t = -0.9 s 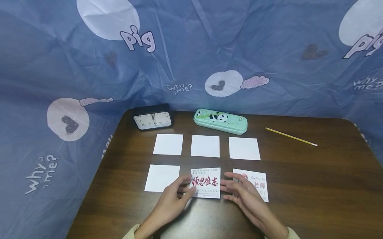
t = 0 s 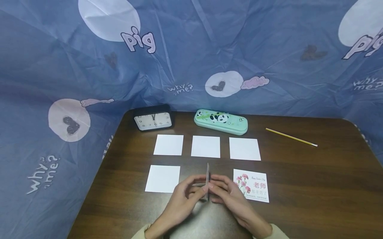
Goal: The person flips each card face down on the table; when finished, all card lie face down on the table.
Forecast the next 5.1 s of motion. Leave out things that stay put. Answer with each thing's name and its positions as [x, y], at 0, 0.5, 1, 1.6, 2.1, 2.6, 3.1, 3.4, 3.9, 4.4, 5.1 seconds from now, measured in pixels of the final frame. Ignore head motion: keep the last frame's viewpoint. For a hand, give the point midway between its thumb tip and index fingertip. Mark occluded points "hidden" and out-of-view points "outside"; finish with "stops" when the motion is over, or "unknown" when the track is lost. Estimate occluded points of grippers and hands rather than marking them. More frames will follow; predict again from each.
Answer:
left hand: [205, 178] [196, 173] [188, 174] [191, 178] [191, 178] [191, 179] [192, 177] [205, 179] [226, 183] [234, 182] [236, 183]
right hand: [208, 176] [215, 174] [221, 173] [224, 173] [224, 175] [224, 175] [230, 173] [240, 173] [263, 180] [269, 183] [267, 182]

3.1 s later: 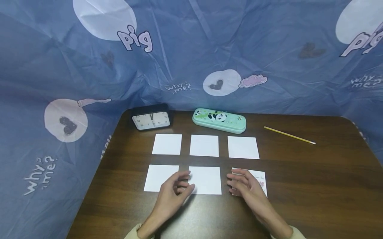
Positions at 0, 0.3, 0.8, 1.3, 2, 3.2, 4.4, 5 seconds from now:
white card with pink carnations on one side: [249, 184] [249, 184] [249, 184] [249, 184] [249, 183] [249, 185] [245, 177] [247, 178]
left hand: [191, 177] [203, 178] [225, 182] [232, 181] [234, 182] [241, 180] [233, 173] [229, 175]
right hand: [228, 172] [239, 172] [261, 178] [268, 181] [266, 180] [258, 176] [253, 173] [261, 173]

